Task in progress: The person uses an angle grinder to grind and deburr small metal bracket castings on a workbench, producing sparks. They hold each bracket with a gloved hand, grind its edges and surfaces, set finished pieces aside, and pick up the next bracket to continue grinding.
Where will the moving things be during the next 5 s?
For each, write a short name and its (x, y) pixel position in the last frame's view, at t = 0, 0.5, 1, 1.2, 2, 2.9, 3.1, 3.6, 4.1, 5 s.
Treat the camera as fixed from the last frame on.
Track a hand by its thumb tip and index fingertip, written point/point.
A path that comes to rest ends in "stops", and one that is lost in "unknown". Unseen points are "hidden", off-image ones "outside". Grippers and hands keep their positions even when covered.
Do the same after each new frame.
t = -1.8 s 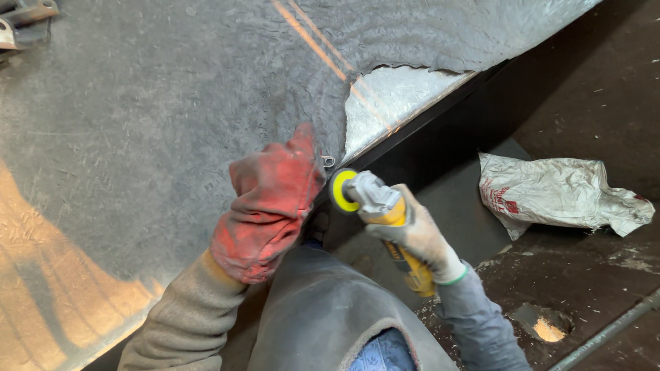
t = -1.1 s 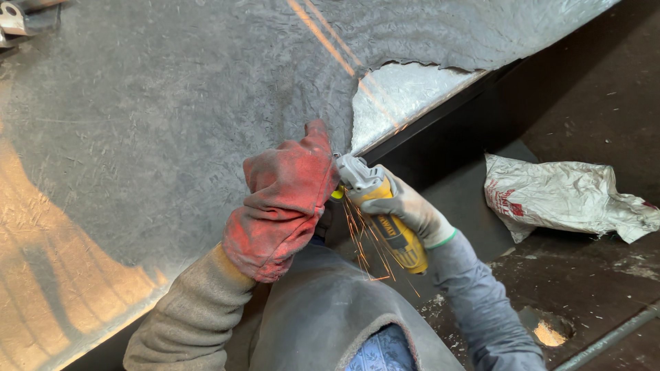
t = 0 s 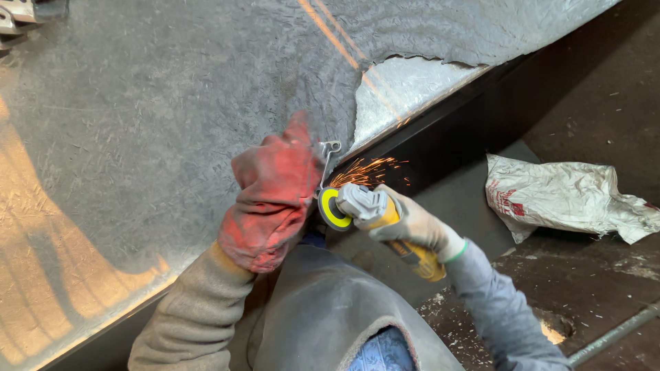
yellow angle grinder: (385, 222) (393, 245) (392, 198) (398, 200) (388, 220) (386, 189) (416, 209) (451, 261) (433, 255) (387, 224)
bent metal bracket with round hole: (324, 165) (312, 159) (331, 149) (334, 151) (340, 144) (322, 158) (300, 186) (324, 111) (314, 165) (319, 177)
left hand: (300, 222)/(304, 206) (301, 240)/(289, 209) (352, 155)/(328, 116) (365, 152)/(343, 126) (358, 108)/(326, 120) (353, 161)/(325, 154) (291, 216)/(279, 182) (320, 140)/(317, 104) (334, 132)/(340, 124) (329, 139)/(340, 128)
right hand: (371, 237)/(358, 200) (373, 251)/(377, 220) (374, 209)/(363, 181) (384, 213)/(369, 181) (369, 225)/(381, 201) (368, 205)/(391, 178) (398, 209)/(415, 186) (453, 252)/(458, 236) (428, 252)/(437, 229) (373, 225)/(361, 190)

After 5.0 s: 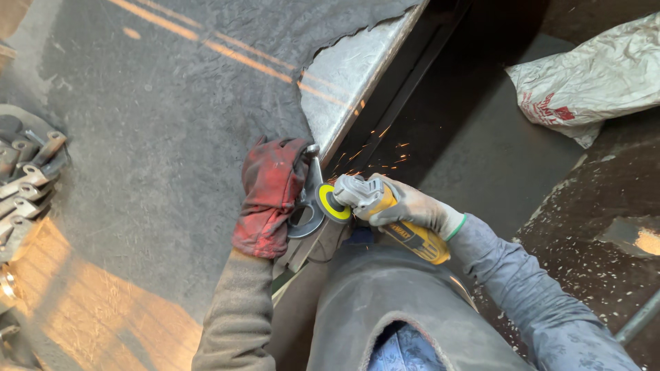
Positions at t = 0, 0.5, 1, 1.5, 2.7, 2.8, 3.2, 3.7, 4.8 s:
yellow angle grinder: (388, 213) (394, 225) (388, 223) (404, 207) (409, 192) (404, 188) (371, 178) (373, 217) (496, 214)
bent metal bracket with round hole: (308, 196) (314, 184) (308, 183) (306, 181) (292, 175) (296, 172) (307, 188) (307, 187) (273, 153)
left hand: (302, 158)/(307, 143) (297, 156)/(295, 148) (288, 187)/(284, 180) (279, 188)/(273, 181) (270, 144)/(259, 138) (283, 136)/(273, 130) (294, 166)/(283, 160) (293, 156)/(281, 151) (282, 197)/(274, 168)
right hand: (372, 221)/(352, 191) (386, 248)/(373, 213) (378, 251)/(380, 206) (385, 231)/(388, 191) (393, 204)/(400, 171) (389, 197)/(395, 165) (358, 190)/(357, 157) (366, 242)/(365, 206) (494, 201)/(502, 182)

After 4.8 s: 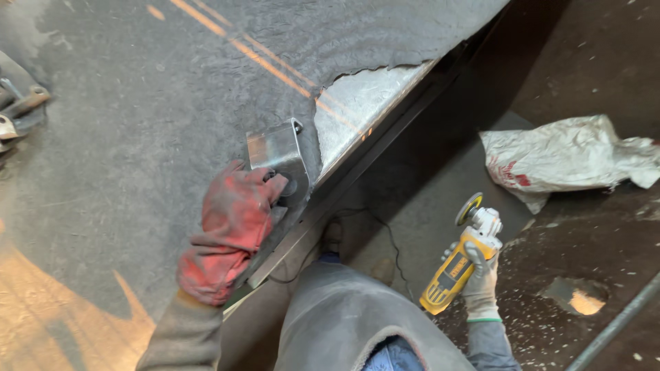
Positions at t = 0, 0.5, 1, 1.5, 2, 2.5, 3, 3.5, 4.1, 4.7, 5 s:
yellow angle grinder: (466, 255) (419, 207) (362, 129) (363, 192) (352, 234) (436, 218) (365, 159) (357, 172) (348, 164) (336, 173) (340, 195)
bent metal bracket with round hole: (280, 157) (297, 157) (306, 165) (302, 154) (303, 162) (302, 134) (304, 148) (281, 143) (265, 147) (265, 141) (266, 141)
left hand: (278, 202)/(278, 172) (293, 181)/(279, 118) (291, 168)/(274, 115) (286, 159)/(273, 112) (291, 162)/(289, 123) (298, 136)/(281, 116) (308, 154)/(297, 145) (278, 145)/(270, 142) (267, 145)/(260, 140) (264, 136)/(255, 130) (262, 137)/(253, 130)
right hand: (466, 242)/(474, 226) (411, 206)/(415, 182) (342, 139)/(335, 110) (351, 217)/(356, 178) (346, 258)/(351, 221) (417, 226)/(430, 195) (348, 184)/(365, 134) (341, 198)/(347, 157) (332, 195)/(335, 152) (328, 199)/(331, 158) (334, 218)/(340, 183)

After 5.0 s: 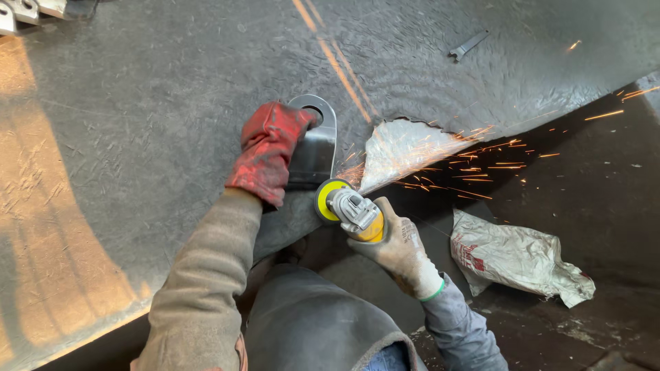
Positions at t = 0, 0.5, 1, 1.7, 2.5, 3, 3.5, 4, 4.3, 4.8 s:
yellow angle grinder: (363, 221) (405, 242) (383, 243) (351, 278) (406, 269) (411, 251) (334, 201) (330, 232) (374, 227) (390, 247)
bent metal bracket with round hole: (313, 142) (319, 181) (324, 187) (316, 185) (310, 178) (291, 208) (281, 205) (272, 188) (280, 197) (290, 212)
left hand: (313, 137)/(305, 127) (317, 176)/(310, 160) (316, 192)/(311, 176) (307, 188)/(303, 170) (308, 180)/(310, 164) (294, 210)/(266, 147) (294, 218)/(290, 172) (287, 207)/(272, 181) (269, 209)/(269, 192) (297, 226)/(259, 177)
right hand: (349, 240)/(366, 210) (386, 243)/(394, 218) (365, 248)/(369, 215) (342, 286)/(356, 259) (384, 272)/(402, 252) (395, 255)/(407, 229) (313, 219)/(312, 182) (320, 255)/(335, 210) (351, 238)/(366, 205) (373, 240)/(381, 218)

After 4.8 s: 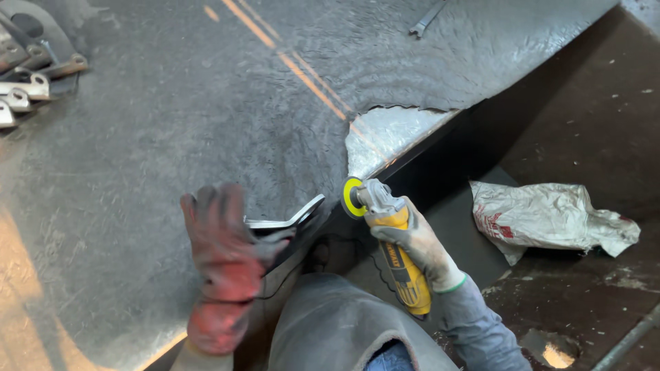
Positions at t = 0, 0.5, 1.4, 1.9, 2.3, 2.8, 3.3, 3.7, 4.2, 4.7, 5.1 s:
yellow angle grinder: (393, 235) (422, 236) (362, 236) (355, 234) (345, 202) (352, 237) (442, 238) (480, 233) (453, 155) (372, 121) (352, 121)
bent metal bracket with round hole: (285, 223) (308, 210) (275, 199) (268, 181) (269, 184) (259, 181) (274, 179) (265, 155) stops
left hand: (292, 234)/(246, 197) (312, 209)/(308, 198) (283, 196)/(271, 182) (277, 189)/(262, 174) (275, 189)/(257, 173) (264, 189)/(242, 171) (281, 186)/(250, 163) (413, 255)/(400, 221) (430, 232)/(443, 212) (390, 133)/(408, 111) (375, 125)/(390, 103)
right hand: (374, 232)/(379, 208) (406, 240)/(407, 211) (349, 256)/(344, 216) (341, 245)/(335, 212) (332, 199)/(327, 183) (338, 255)/(344, 224) (444, 228)/(432, 211) (502, 216)/(477, 199) (447, 168)/(425, 159) (371, 156)/(368, 101) (355, 145)/(346, 93)

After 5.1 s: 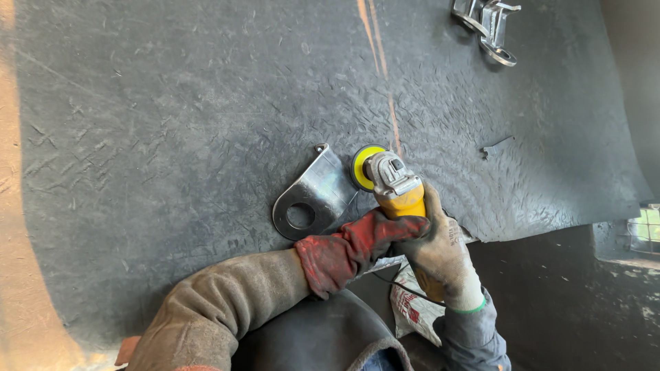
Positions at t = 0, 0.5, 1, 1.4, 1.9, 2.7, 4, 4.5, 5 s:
yellow angle grinder: (402, 203) (398, 201) (396, 190) (388, 182) (382, 173) (373, 157) (382, 193) (389, 204) (390, 213)
left hand: (421, 222)/(437, 204) (418, 219)/(432, 200) (417, 213)/(429, 193) (402, 222)/(414, 204) (395, 232)/(407, 214) (393, 231)/(404, 213) (395, 250)/(404, 235) (399, 255)/(408, 240) (410, 249)/(419, 234)
right hand: (398, 233)/(418, 180) (389, 232)/(412, 180) (387, 224)/(410, 169) (380, 215)/(399, 163) (375, 208)/(390, 147) (376, 194)/(384, 135) (373, 231)/(390, 170) (377, 245)/(400, 183) (383, 252)/(410, 196)

